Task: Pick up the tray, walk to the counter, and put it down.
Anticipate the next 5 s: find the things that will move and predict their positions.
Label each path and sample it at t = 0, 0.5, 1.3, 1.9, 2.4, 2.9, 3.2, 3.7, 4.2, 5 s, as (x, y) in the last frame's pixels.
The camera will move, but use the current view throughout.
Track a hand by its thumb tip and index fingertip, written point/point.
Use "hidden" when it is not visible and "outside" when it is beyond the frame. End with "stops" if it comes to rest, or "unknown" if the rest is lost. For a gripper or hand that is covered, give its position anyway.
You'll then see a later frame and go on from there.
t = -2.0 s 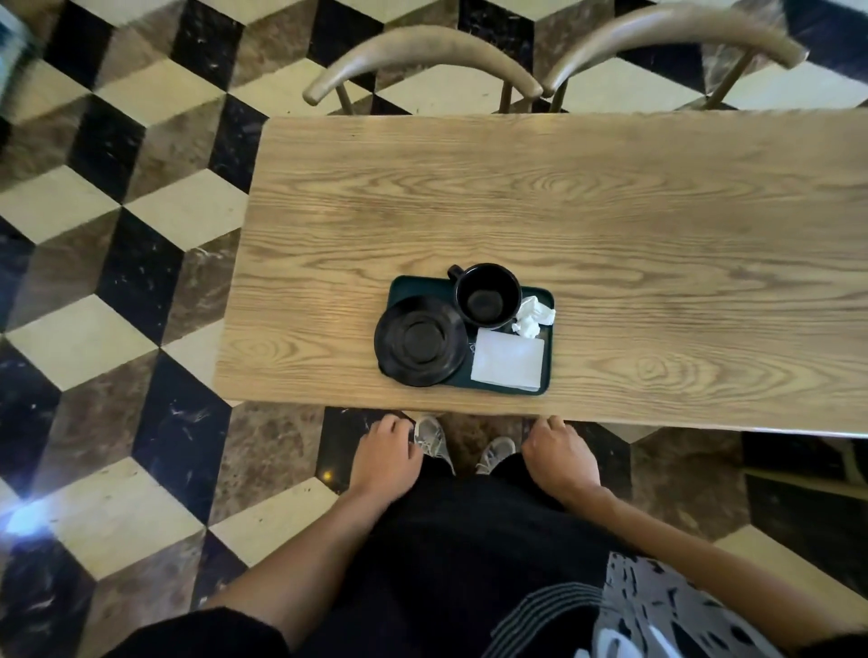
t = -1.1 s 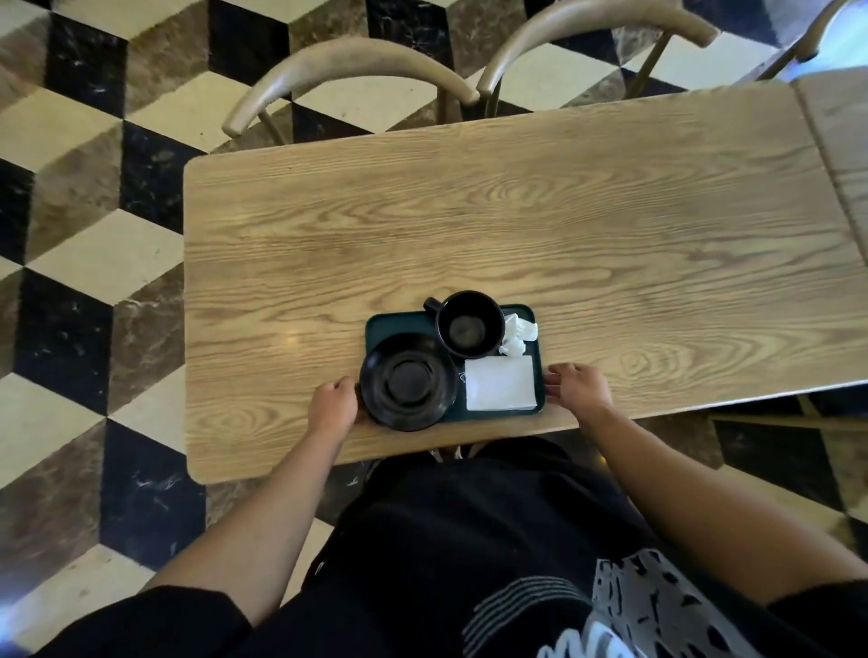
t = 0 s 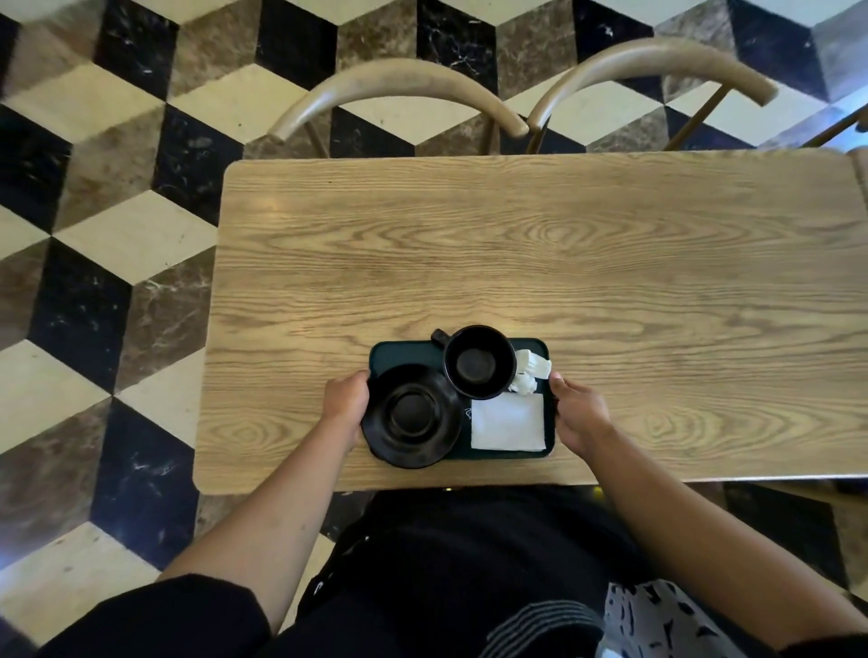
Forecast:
dark green tray with cup, saucer and napkins: (461, 399) (423, 402) (321, 469) (150, 539) (23, 538) outside outside outside outside outside
left hand: (370, 372)/(375, 381) (320, 389)/(326, 399) (192, 527)/(208, 530) (1, 625)/(30, 625) outside outside outside outside outside outside
right hand: (549, 379)/(537, 382) (512, 371)/(501, 375) (384, 397)/(383, 401) (197, 459)/(203, 461) (68, 448)/(81, 454) outside/(10, 340) outside/(3, 275) outside (18, 72)/(24, 83) outside

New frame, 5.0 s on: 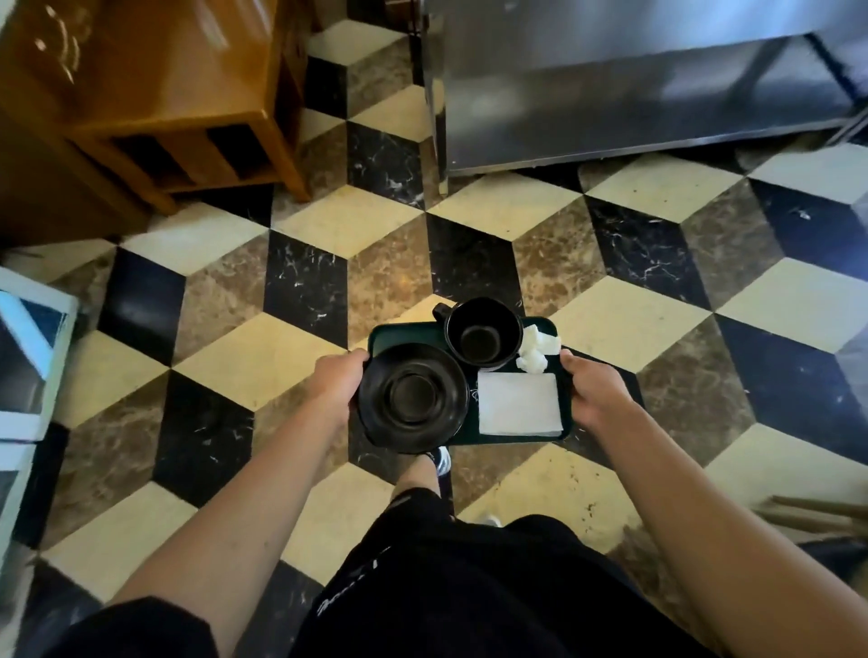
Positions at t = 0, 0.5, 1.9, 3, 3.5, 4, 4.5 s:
dark green tray with cup, saucer and napkins: (468, 381) (462, 232) outside outside outside outside outside
left hand: (371, 355)/(371, 365) (385, 200)/(387, 203) outside outside outside outside outside
right hand: (556, 355)/(546, 358) (547, 221)/(539, 223) outside outside outside outside outside

